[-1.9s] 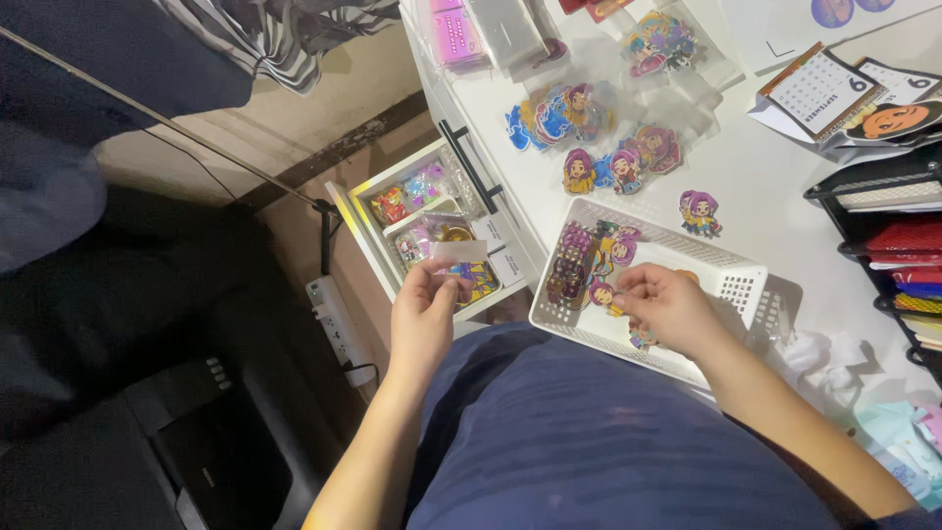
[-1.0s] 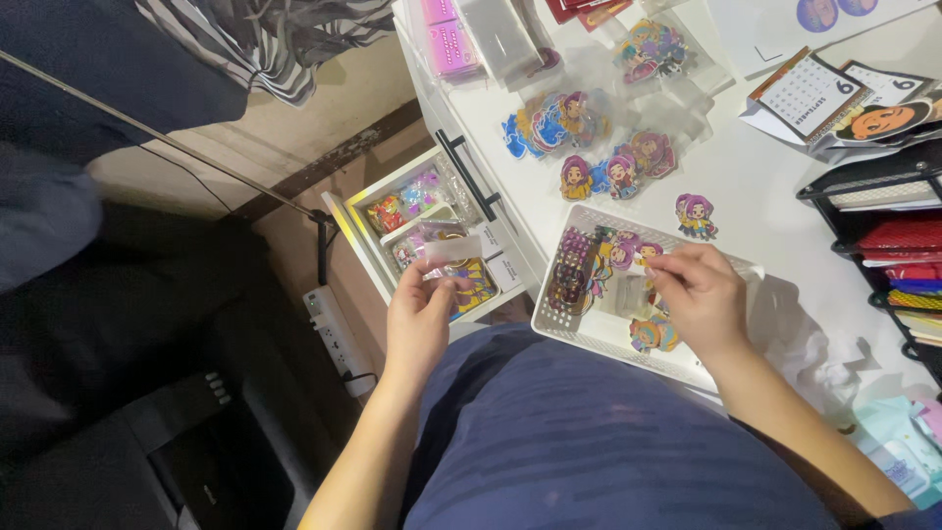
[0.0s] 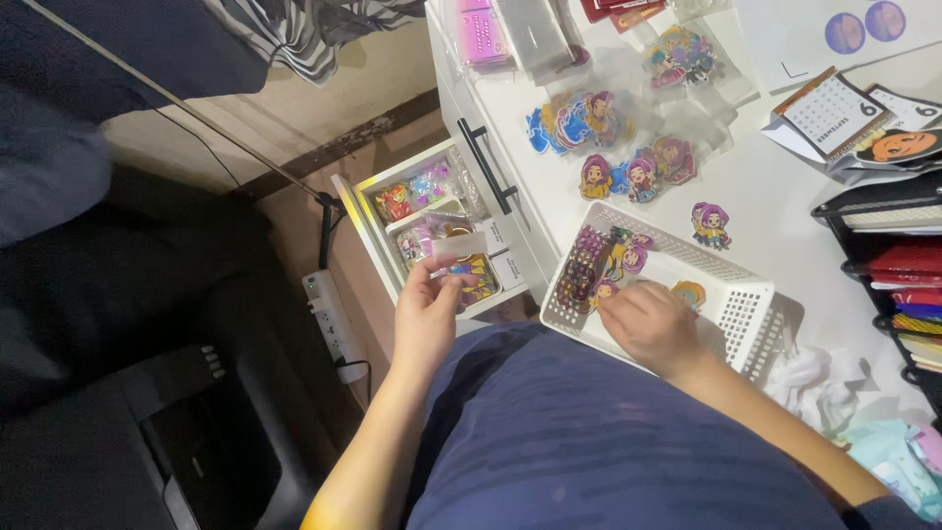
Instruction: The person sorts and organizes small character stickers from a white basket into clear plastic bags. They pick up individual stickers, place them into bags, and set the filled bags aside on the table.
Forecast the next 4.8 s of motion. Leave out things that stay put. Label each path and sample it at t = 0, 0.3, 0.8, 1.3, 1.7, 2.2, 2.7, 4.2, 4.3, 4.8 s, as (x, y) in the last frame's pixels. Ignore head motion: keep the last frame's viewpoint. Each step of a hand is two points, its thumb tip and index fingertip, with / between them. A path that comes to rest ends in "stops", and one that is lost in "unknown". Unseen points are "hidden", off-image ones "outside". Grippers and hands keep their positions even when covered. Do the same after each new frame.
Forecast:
small clear plastic bag: (459, 250) (454, 255) (457, 251) (458, 245) (451, 250) (452, 250) (453, 244) (490, 264) (506, 254) (554, 268)
purple-haired girl sticker: (603, 294) (587, 296) (584, 293) (584, 293) (584, 293) (584, 293) (584, 293) (584, 293) (584, 293) hidden
bunch of purple-haired girl stickers: hidden hidden hidden hidden hidden hidden hidden (490, 264) (511, 258) (560, 251)
purple-haired girl sticker: hidden hidden hidden hidden hidden hidden hidden (639, 233) (652, 239) (590, 259)
left hand: (457, 282)/(454, 258) (453, 285)/(451, 262) (455, 280)/(454, 257) (455, 276)/(451, 251) (450, 280)/(447, 258) (452, 281)/(448, 258) (451, 279)/(405, 226) (483, 265)/(486, 301) (509, 259)/(522, 280) (574, 251)/(569, 259)
right hand: (598, 305)/(605, 305) (584, 303)/(598, 308) (629, 279)/(630, 267) (604, 266)/(603, 251) (588, 275)/(589, 251) (583, 269)/(593, 251) (602, 247)/(595, 236) (650, 230)/(658, 224) (660, 229)/(665, 217) (580, 273)/(587, 234)

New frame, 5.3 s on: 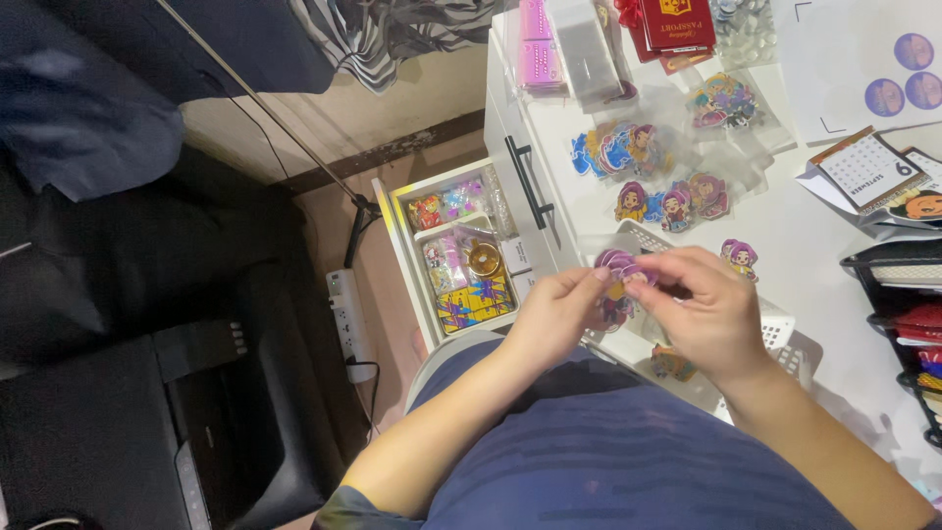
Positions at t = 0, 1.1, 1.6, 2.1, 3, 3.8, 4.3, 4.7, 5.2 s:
small clear plastic bag: (606, 280) (634, 281) (627, 292) (634, 288) (629, 292) (656, 328) (637, 286) (679, 209) (679, 209)
bunch of purple-haired girl stickers: (615, 277) (668, 254) (646, 278) (642, 277) (633, 287) (658, 328) (639, 286) (677, 210) (677, 210)
left hand: (613, 268)/(622, 292) (618, 316)/(585, 225) (627, 316)/(594, 223) (636, 323)/(614, 247) (643, 295)/(629, 253) (647, 318)/(652, 319) (642, 299)/(634, 251) (553, 258)/(550, 232) (497, 282)/(494, 258)
right hand: (630, 281)/(635, 259) (667, 244)/(671, 228) (653, 281)/(656, 261) (649, 274)/(651, 253) (637, 303)/(643, 276) (695, 368)/(688, 359) (676, 291)/(672, 284) (779, 210)/(777, 208) (668, 131)/(668, 115)

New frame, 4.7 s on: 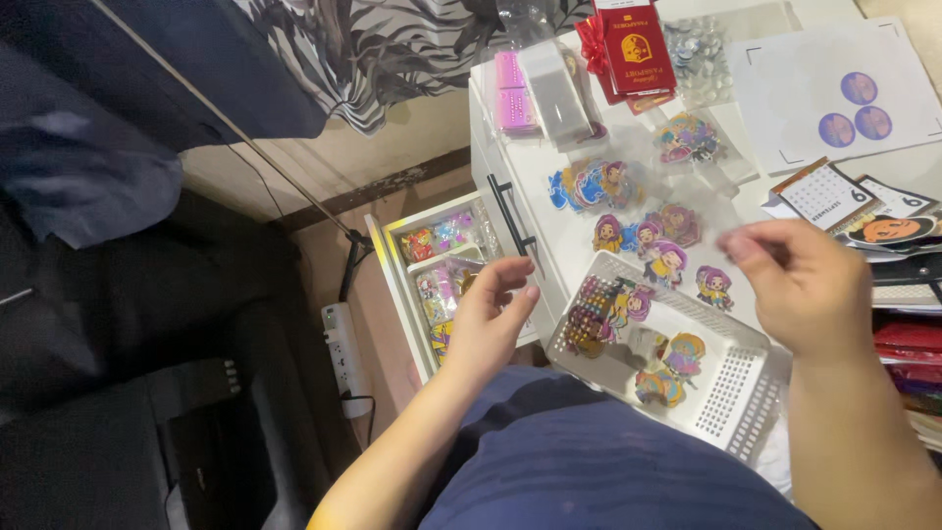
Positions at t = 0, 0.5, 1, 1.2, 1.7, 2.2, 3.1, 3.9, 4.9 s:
small clear plastic bag: hidden hidden hidden (557, 126) (589, 153) (579, 201) (613, 200) (546, 305) (536, 338)
empty clear plastic sleeve: hidden hidden hidden hidden hidden (630, 183) (633, 178) (759, 271) (759, 271)
orange and teal character sticker: (683, 355) (683, 355) (683, 355) (683, 355) (683, 355) (683, 355) (683, 355) (683, 355) (678, 375)
left hand: (532, 289)/(529, 264) (482, 313)/(478, 290) (421, 344)/(415, 322) (441, 323)/(434, 302) (588, 144)/(595, 158) (572, 231)/(569, 231) (605, 213)/(606, 209) (551, 328)/(553, 341) (540, 373)/(535, 368)
right hand: (738, 237)/(736, 235) (639, 164)/(638, 150) (569, 128)/(555, 118) (570, 135)/(570, 126) (599, 179)/(600, 173) (634, 202)/(634, 194) (629, 219)/(631, 207) (710, 315)/(706, 290) (686, 377)/(679, 367)

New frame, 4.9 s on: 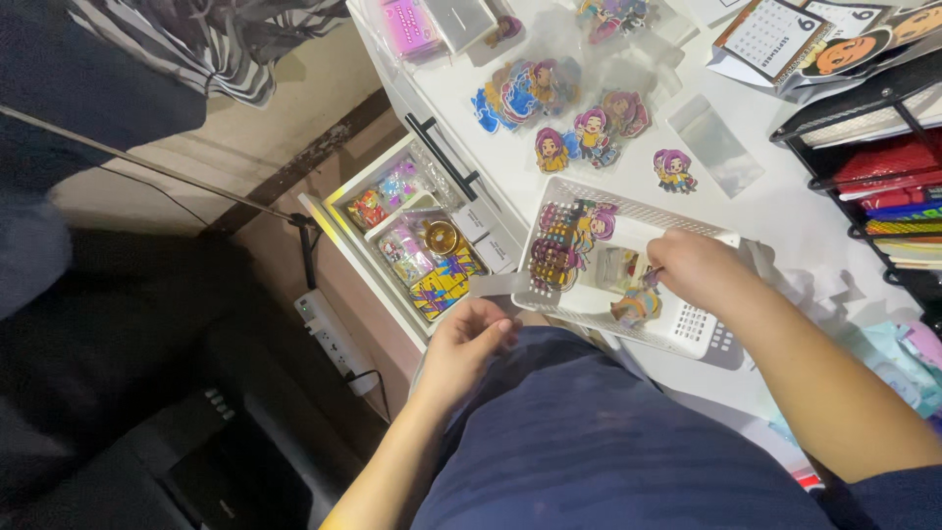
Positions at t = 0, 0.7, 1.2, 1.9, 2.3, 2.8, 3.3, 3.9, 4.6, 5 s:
small clear plastic bag: (497, 287) (467, 299) (462, 311) (577, 252) (564, 249) (580, 273) (583, 277) (559, 315) (578, 289) (574, 292)
orange and teal character sticker: (636, 306) (641, 301) (634, 298) (624, 233) (597, 227) (599, 264) (599, 268) (594, 275) (589, 284) (582, 284)
orange and teal character sticker: (652, 275) (645, 298) (639, 272) (628, 227) (603, 221) hidden hidden hidden hidden hidden
left hand: (511, 323)/(505, 318) (462, 338)/(469, 334) (470, 336)/(478, 324) (559, 308)/(563, 282) (556, 285)/(535, 281) (569, 289)/(552, 290) (567, 282)/(568, 289) (556, 325)/(552, 309) (554, 293)/(555, 264) (558, 298)/(555, 253)
right hand: (660, 275)/(652, 267) (633, 307)/(643, 265) (627, 324)/(632, 300) (612, 244)/(617, 203) (583, 230)/(576, 201) (593, 268)/(577, 265) (594, 271)/(583, 270) (572, 326)/(563, 315) (594, 267)/(590, 236) (593, 278)/(589, 247)

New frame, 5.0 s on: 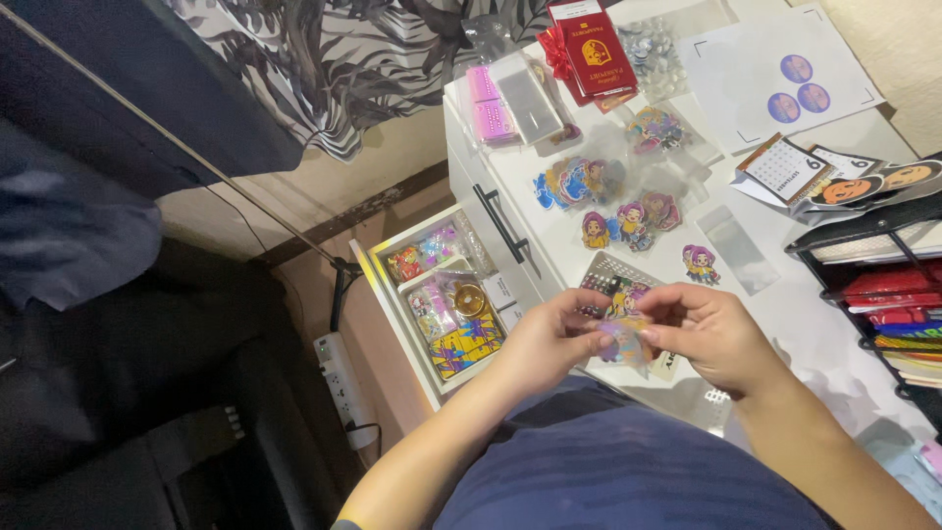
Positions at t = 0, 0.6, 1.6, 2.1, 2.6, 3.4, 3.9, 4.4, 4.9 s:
small clear plastic bag: (624, 342) (611, 327) (648, 270) (639, 299) (630, 309) (619, 330) (612, 328) (591, 332) (602, 323)
orange and teal character sticker: (627, 340) (617, 329) (634, 274) (625, 303) (619, 312) (601, 332) (602, 329) (574, 334) (597, 324)
orange and teal character sticker: hidden hidden (654, 268) (642, 293) (638, 305) (629, 329) (624, 320) (654, 353) (637, 367)
left hand: (612, 342)/(610, 306) (607, 328)/(596, 296) (556, 310)/(549, 290) (610, 316)/(610, 289) (610, 339)/(605, 300) (600, 338)/(593, 299) (597, 339)/(589, 299) (572, 338)/(562, 295) (590, 313)/(569, 279)
right hand: (641, 333)/(638, 306) (631, 327)/(622, 316) (697, 269)/(690, 259) (730, 301)/(690, 306) (660, 302)/(670, 288) (654, 330)/(660, 315) (644, 329)/(640, 328) (659, 356)/(661, 344) (672, 339)/(671, 339)

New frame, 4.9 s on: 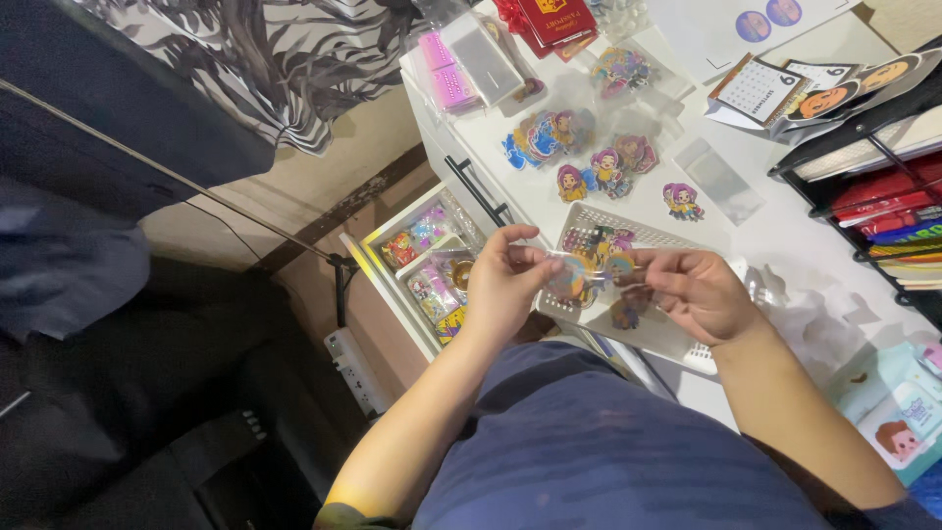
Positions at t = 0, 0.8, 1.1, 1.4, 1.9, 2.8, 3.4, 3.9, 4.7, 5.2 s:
white perforated plastic basket: (642, 287) (642, 287) (642, 287) (636, 289) (657, 241) (579, 168) (579, 178) stops
small clear plastic bag: (577, 274) (589, 287) (586, 279) (504, 291) (458, 272) (417, 238) (438, 177) (530, 184) (483, 164) (516, 128)
empty clear plastic sleeve: (720, 181) (720, 181) (720, 181) (720, 181) (720, 181) (720, 181) (775, 169) (704, 223) (559, 54) (565, 33)
orange and teal character sticker: (571, 275) (582, 287) (576, 278) (490, 289) (440, 282) (399, 243) (425, 180) (528, 178) (463, 175) (509, 126)
left hand: (562, 264)/(538, 235) (594, 297)/(564, 247) (592, 289)/(560, 245) (513, 290)/(470, 270) (443, 281)/(432, 283) (388, 242)/(385, 236) (421, 176)/(418, 173) (528, 206)/(529, 203) (464, 174)/(455, 170) (493, 115)/(503, 105)
right hand: (649, 279)/(648, 279) (646, 302)/(640, 286) (639, 288)/(631, 280) (654, 293)/(663, 279) (669, 207)/(675, 160) (658, 97)/(659, 73) (771, 206)/(766, 209) (723, 247)/(727, 249) (585, 70)/(590, 54) (599, 132)/(565, 127)

